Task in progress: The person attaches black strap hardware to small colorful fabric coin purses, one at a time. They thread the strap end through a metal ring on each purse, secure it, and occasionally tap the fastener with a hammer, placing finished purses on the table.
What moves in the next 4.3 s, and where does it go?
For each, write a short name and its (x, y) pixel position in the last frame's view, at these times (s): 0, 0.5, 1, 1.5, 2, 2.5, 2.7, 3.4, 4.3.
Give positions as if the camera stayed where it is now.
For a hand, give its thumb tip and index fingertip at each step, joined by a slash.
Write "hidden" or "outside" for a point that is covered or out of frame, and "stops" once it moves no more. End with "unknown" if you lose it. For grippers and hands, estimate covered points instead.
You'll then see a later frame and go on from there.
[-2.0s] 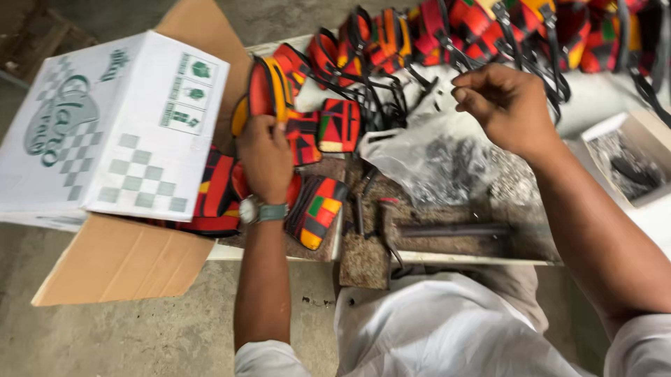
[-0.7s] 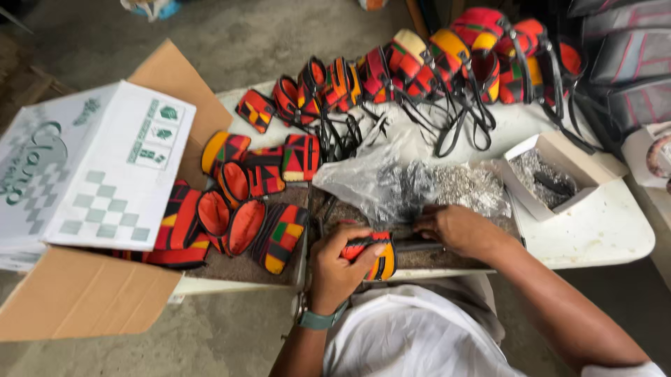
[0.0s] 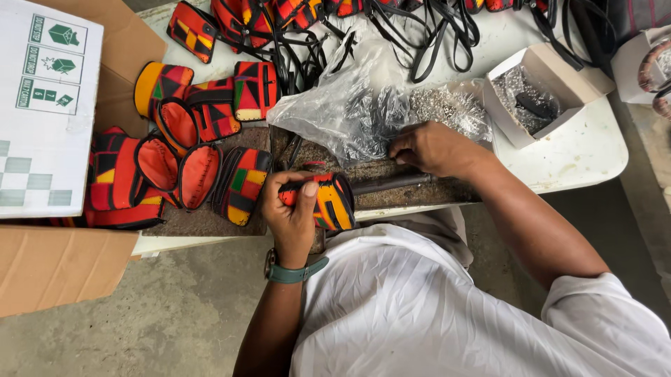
red and yellow patterned coin purse: (323, 201) (348, 162) (367, 155) (374, 155) (367, 152) (357, 207) (355, 189) (377, 164) (385, 150)
dark metal hammer: (375, 185) (375, 185) hidden hidden hidden (389, 179) (388, 166) hidden hidden
left hand: (311, 181)/(301, 177) (344, 145)/(324, 133) (368, 134)/(348, 123) (378, 141)/(354, 128) (379, 146)/(354, 118) (334, 183)/(326, 167) (330, 171)/(323, 159) (378, 149)/(363, 144) (391, 147)/(371, 124)
right hand: (401, 159)/(395, 155) (397, 151)/(406, 139) (393, 147)/(415, 133) (403, 151)/(423, 139) (392, 147)/(416, 127) (440, 202)/(443, 188) (429, 188)/(430, 169) (409, 157)/(406, 152) (424, 149)/(441, 128)

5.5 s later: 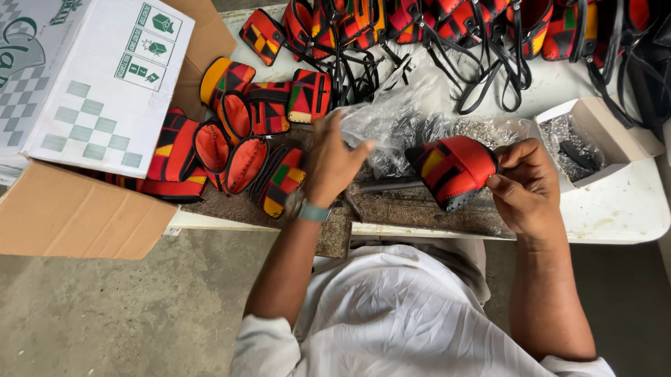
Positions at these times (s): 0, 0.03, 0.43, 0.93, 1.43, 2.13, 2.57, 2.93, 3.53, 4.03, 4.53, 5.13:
red and yellow patterned coin purse: (453, 171) (451, 169) (482, 147) (415, 162) (525, 146) (507, 151) stops
clear plastic bag of black tabs: (393, 128) (401, 124) (408, 124) (428, 109) (419, 131) (408, 81) (416, 53) (429, 96) (442, 71) (428, 94) (445, 94) (445, 94)
black wrist strap with metal ring: hidden hidden hidden hidden hidden hidden hidden hidden hidden hidden (359, 109) (340, 84)
left hand: (375, 146)/(347, 111) (379, 146)/(355, 111) (442, 152)/(450, 133) (387, 164)/(380, 115) (408, 107)/(400, 91) (408, 65)/(406, 76) (390, 14)/(391, 3) (433, 76)/(413, 18) (396, 21)/(405, 12) (384, 47)/(364, 39) (366, 127)/(353, 124) (339, 56)/(321, 50)
right hand: (489, 181)/(509, 164) (491, 181)/(511, 165) (529, 163)/(552, 152) (442, 189)/(452, 170) (541, 177)/(566, 170) (542, 138)/(564, 120) (446, 65)/(448, 34) (448, 111)/(444, 91) (446, 114)/(452, 37) (458, 114)/(455, 62) (477, 100)/(473, 90) (452, 106)/(471, 88)

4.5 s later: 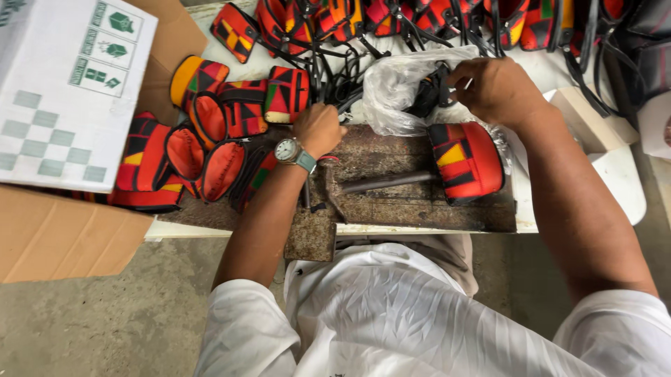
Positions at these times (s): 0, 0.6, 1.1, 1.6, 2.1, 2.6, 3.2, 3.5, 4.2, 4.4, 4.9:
black wrist strap with metal ring: (338, 107) (315, 83) (336, 108) (368, 186) (395, 187) (398, 195) (381, 205) (384, 205) (388, 206) (391, 201) (375, 212)
small black leather tab: hidden hidden (461, 70) (427, 124) (419, 132) (410, 135) (407, 160) (421, 158) (414, 178) stops
left hand: (346, 125)/(333, 122) (312, 54)/(293, 49) (320, 66)/(313, 63) (382, 131)/(374, 122) (402, 139)/(384, 124) (395, 147)/(374, 132) (399, 166)/(400, 147) (389, 157)/(399, 148) (401, 189)/(405, 171) (409, 190)/(412, 175) (408, 186)/(412, 170)
right hand: (455, 95)/(451, 85) (431, 101)/(449, 82) (460, 77)/(460, 63) (430, 142)/(440, 129) (438, 151)/(460, 129) (423, 147)/(425, 127) (416, 172)/(421, 162) (428, 166)/(433, 158) (421, 188)/(432, 184) (423, 185)/(433, 182) (418, 175)/(430, 169)

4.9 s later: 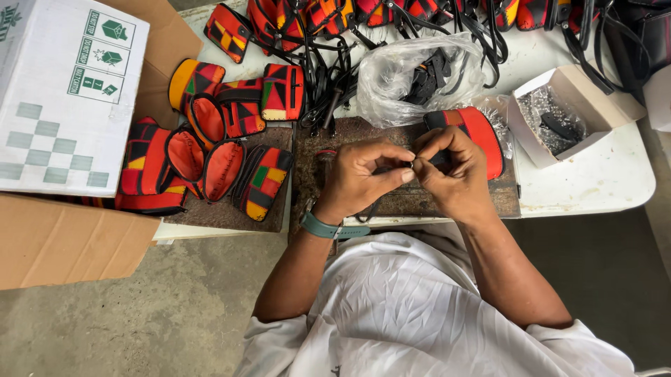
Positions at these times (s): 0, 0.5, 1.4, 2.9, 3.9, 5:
red and yellow patterned coin purse: (469, 140) (469, 140) (469, 140) (469, 140) (499, 136) (411, 147)
black wrist strap with metal ring: (373, 203) (383, 180) (391, 192) (405, 184) (457, 181) (425, 204)
small black leather tab: (414, 164) (418, 166) (403, 172) (404, 180) (456, 175) (449, 160)
left hand: (406, 175)/(408, 159) (395, 178)/(392, 159) (395, 182)/(395, 163) (400, 194)/(397, 169) (450, 173)/(468, 134) (383, 141)/(381, 148)
right hand: (415, 164)/(427, 158) (414, 176)/(429, 161) (420, 179)/(433, 164) (416, 192)/(434, 178) (447, 198)/(451, 168) (453, 165)/(449, 162)

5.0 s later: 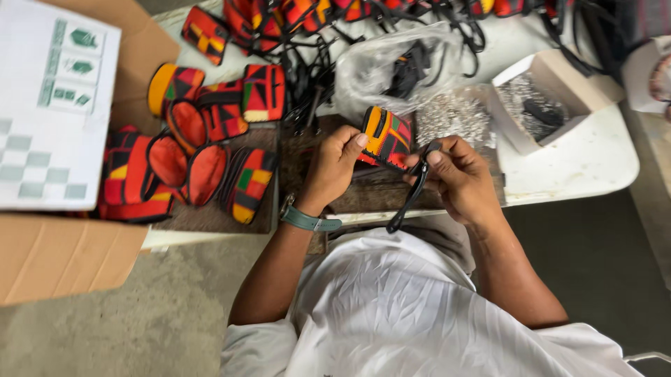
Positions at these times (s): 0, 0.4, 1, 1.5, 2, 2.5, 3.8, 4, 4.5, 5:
red and yellow patterned coin purse: (385, 139) (370, 120) (381, 128) (376, 130) (380, 137) (384, 137) (381, 133) (369, 131) (369, 133) (364, 139)
black wrist strap with metal ring: (410, 196) (397, 182) (393, 194) (372, 184) (399, 198) (407, 192) (404, 200) (401, 203) (401, 203) (377, 207)
small black leather tab: (431, 150) (412, 161) (403, 159) (378, 163) (383, 151) (392, 153) (398, 158) (393, 161) (387, 160) (364, 156)
left hand: (364, 135)/(364, 142) (363, 148)/(366, 150) (382, 158)/(380, 169) (373, 151)/(371, 149) (373, 147)/(377, 143) (383, 148)/(389, 150) (391, 154)/(380, 166) (385, 156)/(377, 167) (378, 152)/(373, 166) (355, 145)/(361, 144)
right hand: (436, 155)/(431, 152) (413, 165)/(420, 148) (400, 164)/(417, 151) (389, 173)/(394, 158) (525, 100)/(537, 108) (534, 104)/(539, 102) (425, 161)/(423, 149) (402, 164)/(400, 158) (397, 159)/(399, 159) (411, 160)/(405, 153)

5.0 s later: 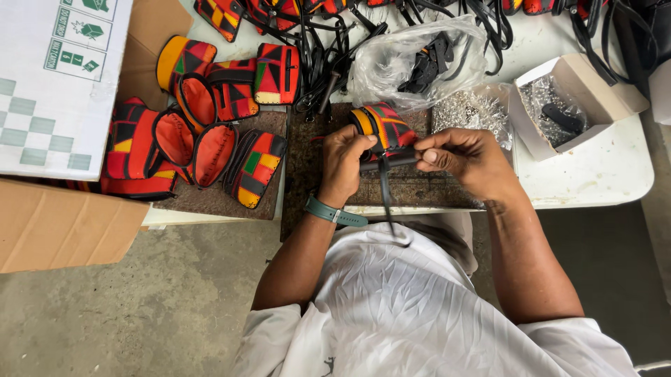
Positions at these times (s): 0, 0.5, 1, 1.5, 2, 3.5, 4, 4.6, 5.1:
red and yellow patterned coin purse: (383, 130) (392, 119) (393, 118) (383, 127) (374, 138) (378, 159) (378, 160) (401, 146) (428, 117)
black wrist strap with metal ring: (388, 201) (407, 202) (393, 201) (434, 200) (436, 211) (384, 83) (380, 89) (388, 80) (391, 65)
small black leather tab: (379, 148) (399, 147) (395, 153) (410, 160) (418, 173) (376, 137) (357, 138) (381, 124) (415, 124)
left hand: (371, 136)/(377, 135) (394, 143)/(396, 141) (391, 149)/(391, 146) (404, 157)/(393, 165) (411, 174)/(404, 174) (375, 146)/(378, 144) (356, 146)/(355, 149) (383, 134)/(382, 136) (416, 146)/(413, 137)
right hand: (428, 156)/(422, 148) (431, 141)/(426, 138) (420, 164)/(424, 156) (418, 159)/(432, 144) (421, 166)/(427, 140) (398, 160)/(387, 134) (548, 109)/(551, 111) (549, 109)/(556, 104) (429, 143)/(433, 135)

